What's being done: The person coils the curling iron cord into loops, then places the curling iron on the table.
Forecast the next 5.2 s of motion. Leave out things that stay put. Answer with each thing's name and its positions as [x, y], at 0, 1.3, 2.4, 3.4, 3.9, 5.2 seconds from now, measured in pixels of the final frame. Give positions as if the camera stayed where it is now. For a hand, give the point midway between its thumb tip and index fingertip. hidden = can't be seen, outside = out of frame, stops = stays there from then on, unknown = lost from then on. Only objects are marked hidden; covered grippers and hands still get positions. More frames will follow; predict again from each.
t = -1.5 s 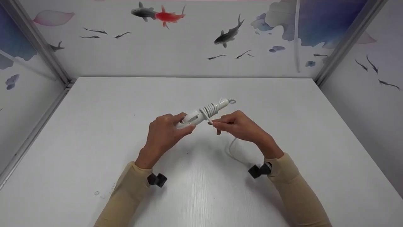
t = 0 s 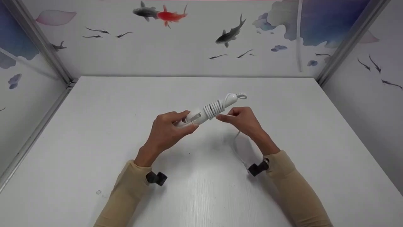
white curling iron with cord: [200, 116] [204, 142] [197, 122] [197, 117] [197, 121] [206, 149]
left hand: [197, 121] [203, 146] [194, 126] [193, 120] [195, 124] [205, 149]
right hand: [226, 122] [223, 126] [216, 136] [221, 132] [220, 131] [220, 135]

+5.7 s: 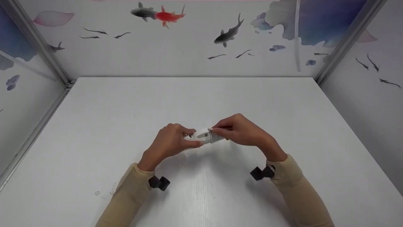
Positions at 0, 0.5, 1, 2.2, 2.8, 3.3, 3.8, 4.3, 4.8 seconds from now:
white curling iron with cord: [202, 137] [202, 132] [200, 125] [204, 134] [207, 153] [205, 147] [203, 142] [201, 138] [198, 144]
left hand: [202, 140] [202, 134] [199, 128] [203, 135] [208, 154] [205, 148] [204, 144] [200, 140] [197, 144]
right hand: [215, 134] [215, 132] [216, 136] [219, 138] [220, 140] [218, 139] [217, 138] [212, 133] [211, 143]

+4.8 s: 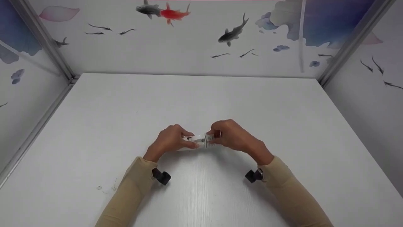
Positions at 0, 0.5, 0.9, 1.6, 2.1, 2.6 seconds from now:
left hand: [199, 142] [199, 143] [198, 142] [198, 137] stops
right hand: [213, 141] [214, 143] [213, 140] [213, 133] [213, 129] [214, 125]

